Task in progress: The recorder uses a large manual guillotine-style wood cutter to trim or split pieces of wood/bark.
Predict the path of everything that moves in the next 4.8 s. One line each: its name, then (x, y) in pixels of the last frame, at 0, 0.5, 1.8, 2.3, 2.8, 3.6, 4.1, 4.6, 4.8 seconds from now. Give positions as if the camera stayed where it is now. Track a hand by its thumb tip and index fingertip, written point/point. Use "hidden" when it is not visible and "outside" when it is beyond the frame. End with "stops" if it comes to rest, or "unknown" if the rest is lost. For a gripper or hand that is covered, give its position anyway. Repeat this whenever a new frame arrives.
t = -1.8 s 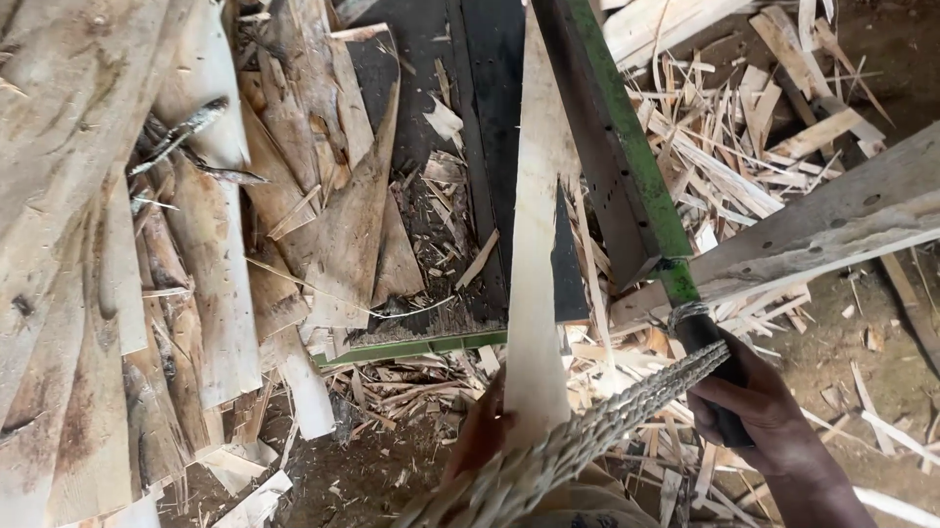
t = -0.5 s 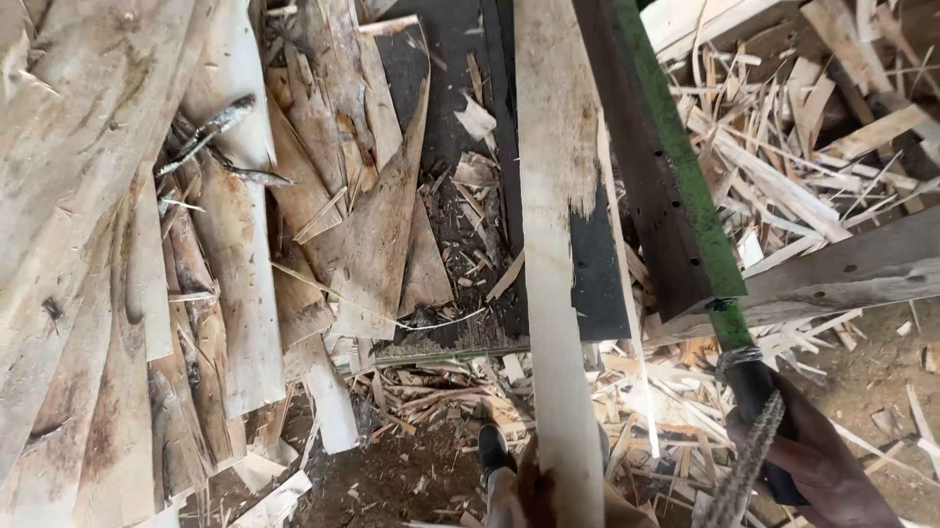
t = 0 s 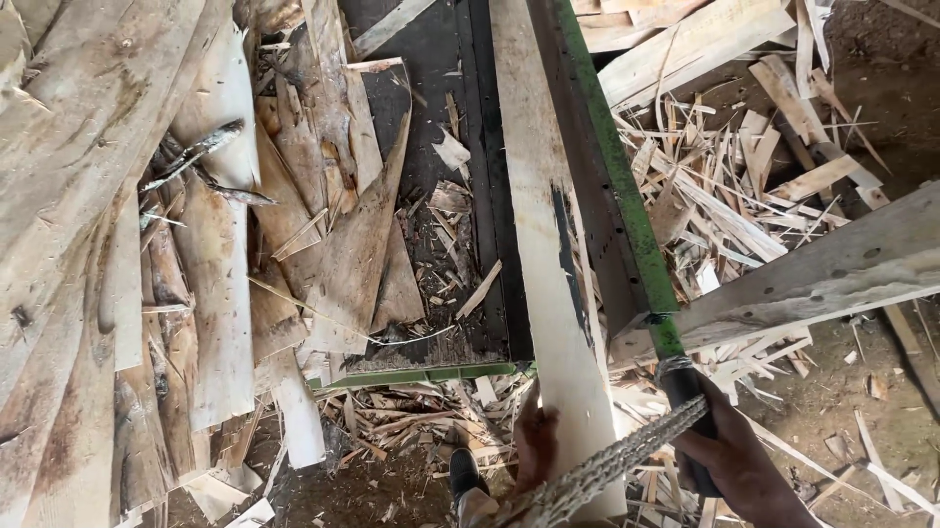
green guillotine blade lever: (611, 169) (626, 176) (630, 190) (611, 194) (596, 194) (581, 210) (604, 175) (615, 176) (613, 176)
long narrow pale wood strip: (551, 227) (556, 216) (559, 221) (542, 202) (537, 195) (509, 192) (502, 173) (483, 212) (493, 223)
braided rope: (609, 462) (684, 448) (704, 435) (615, 425) (540, 431) (492, 472) outside (285, 516) outside
left hand: (553, 410)/(537, 376) (556, 357)/(539, 328) (573, 349)/(553, 322) (550, 304)/(539, 279) (557, 311)/(529, 277) (518, 291)/(506, 261) (504, 307)/(498, 280) (500, 373)/(504, 360) (533, 401)/(531, 386)
right hand: (666, 418)/(678, 378) (678, 430)/(682, 384) (678, 431)/(694, 378) (663, 418)/(680, 365) (642, 408)/(656, 356) (624, 413)/(642, 367) (642, 413)/(662, 368) (673, 413)/(647, 396) (582, 438)/(577, 417)

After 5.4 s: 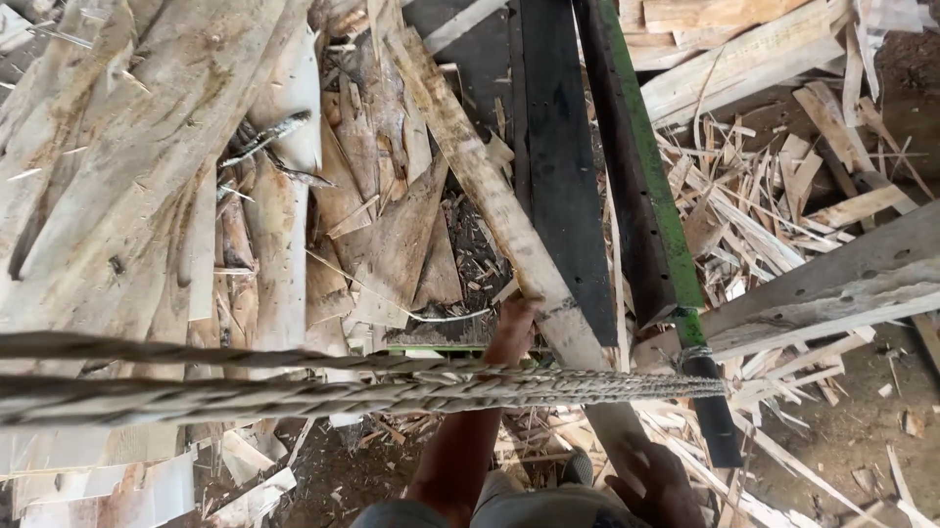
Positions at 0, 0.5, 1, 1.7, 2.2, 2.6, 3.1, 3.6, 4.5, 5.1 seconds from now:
green guillotine blade lever: (643, 173) (643, 173) (643, 173) (643, 173) (643, 173) (643, 173) (664, 157) (655, 171) (610, 175) (643, 178)
long narrow pale wood strip: (507, 227) (508, 219) (550, 203) (565, 195) (567, 201) (578, 196) (593, 201) (587, 209) (571, 193) (568, 174)
braided rope: (367, 384) (367, 384) (367, 384) (367, 384) (367, 384) (367, 384) (432, 381) (464, 405) (413, 442) (481, 435)
left hand: (543, 299)/(541, 296) (522, 277)/(511, 268) (550, 264)/(539, 255) (595, 343)/(566, 311) (562, 360)/(566, 336) (562, 360)/(566, 338) (579, 376)/(569, 340) (577, 378)/(565, 334) (572, 325)/(567, 288) (539, 306)/(537, 282)
right hand: (618, 477)/(626, 438) (623, 467)/(630, 449) (599, 468)/(609, 457) (583, 439)/(590, 413) (585, 430)/(595, 413) (592, 428)/(596, 415) (691, 398)/(695, 371) (689, 400)/(703, 365) (631, 393)/(651, 372) (673, 405)/(691, 381)

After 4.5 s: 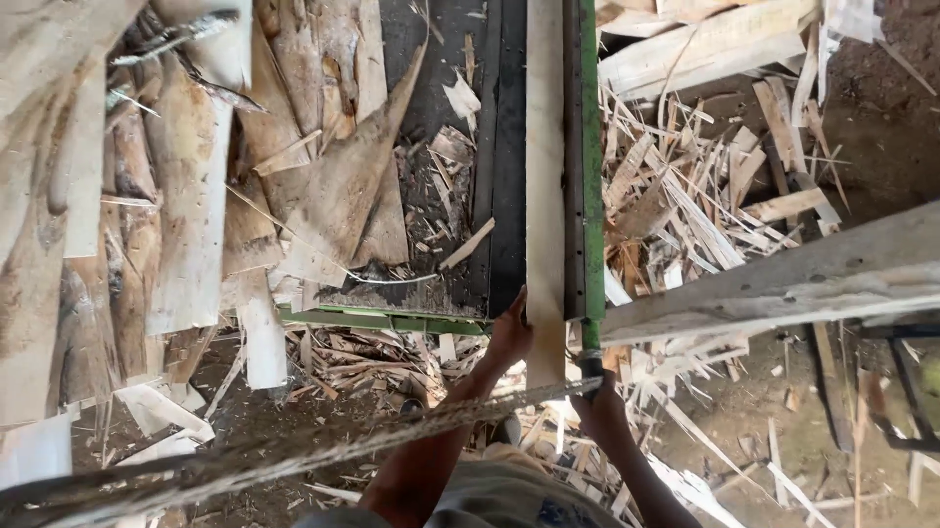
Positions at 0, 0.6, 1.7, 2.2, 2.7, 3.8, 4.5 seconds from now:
green guillotine blade lever: (586, 169) (622, 182) (608, 174) (608, 174) hidden hidden hidden
long narrow pale wood strip: (545, 191) (538, 172) (489, 246) (209, 251) outside outside outside
wide split wood veneer sheet: (44, 73) (44, 73) (44, 73) (44, 73) (44, 73) outside outside
braided rope: (338, 447) (413, 453) (340, 398) hidden hidden hidden hidden
left hand: (524, 321)/(524, 282) (494, 301)/(494, 275) (496, 227)/(508, 224) (288, 258)/(284, 245) outside outside outside
right hand: (574, 396)/(597, 376) (615, 419)/(636, 396) unknown

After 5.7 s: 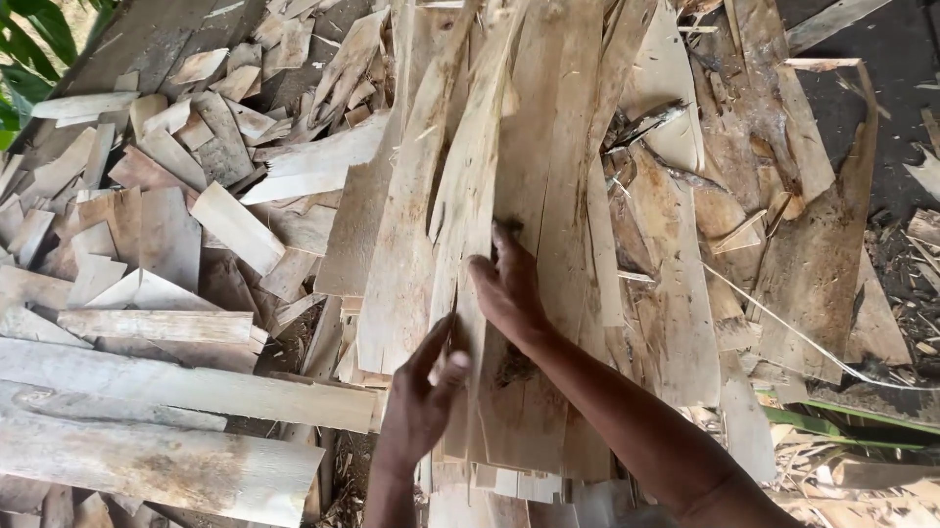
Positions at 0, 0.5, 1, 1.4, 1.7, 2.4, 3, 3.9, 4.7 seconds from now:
wide split wood veneer sheet: (485, 169) (609, 187) (633, 185) (628, 191) (660, 187) (617, 189) (592, 210) (586, 213) (679, 202)
narrow curved wood strip: hidden (534, 207) (537, 190) (548, 249) (549, 251) hidden hidden hidden hidden
left hand: (457, 348)/(443, 314) (499, 279)/(479, 242) (510, 256)/(491, 231) (537, 294)/(519, 294) (528, 315)/(518, 301) (562, 302)/(559, 279) (526, 297)/(531, 274) (525, 305)/(529, 282) (550, 306)/(540, 273)
right hand: (484, 251)/(502, 208) (645, 270)/(667, 247) (668, 250)/(690, 220) (668, 256)/(683, 229) (697, 245)/(701, 221) (585, 274)/(599, 242) (619, 284)/(654, 269) (627, 269)/(650, 266) (734, 238)/(757, 246)

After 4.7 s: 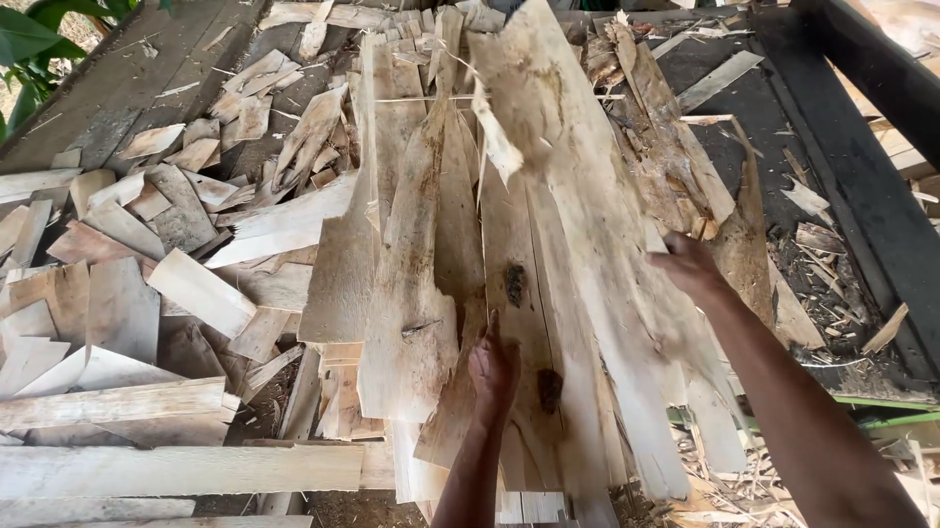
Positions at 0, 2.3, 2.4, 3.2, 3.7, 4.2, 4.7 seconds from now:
wide split wood veneer sheet: (602, 235) hidden outside (878, 177) (758, 248) (818, 230) (842, 232)
thin ragged wood scraps: (492, 125) (445, 125) (425, 102) (428, 146) stops
left hand: (509, 341)/(495, 312) (449, 130)/(442, 137) (467, 146)/(465, 149) (877, 332)/(930, 343) (796, 377)/(793, 378) (824, 351)/(811, 340) (890, 408)/(857, 391)

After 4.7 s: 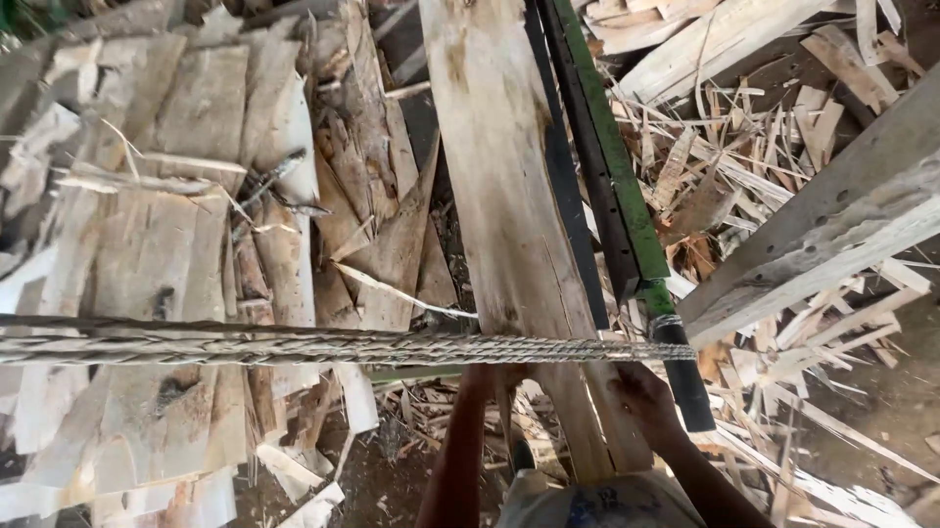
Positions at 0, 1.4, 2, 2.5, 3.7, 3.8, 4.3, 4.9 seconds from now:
green guillotine blade lever: (609, 154) (571, 161) (561, 163) (568, 166) (585, 175) (585, 167) (607, 154) (607, 154)
wide split wood veneer sheet: (511, 213) (514, 216) (528, 207) (530, 208) (526, 197) (526, 194) (530, 201) (480, 199)
braided rope: (352, 346) (431, 440) (533, 435) (606, 424) (527, 454) (531, 441) (477, 439) (477, 439)
left hand: (521, 369)/(512, 355) (499, 322)/(515, 306) (533, 323)/(513, 294) (537, 309)/(517, 281) (532, 291)/(527, 275) (527, 284)/(520, 271) (532, 286)/(534, 284) (492, 252)/(485, 241)
right hand: (614, 388)/(613, 375) (650, 375)/(650, 341) (646, 370)/(647, 339) (641, 363)/(646, 335) (649, 383)/(652, 358) (655, 384)/(653, 353) (611, 405)/(606, 400) (628, 386)/(631, 366)

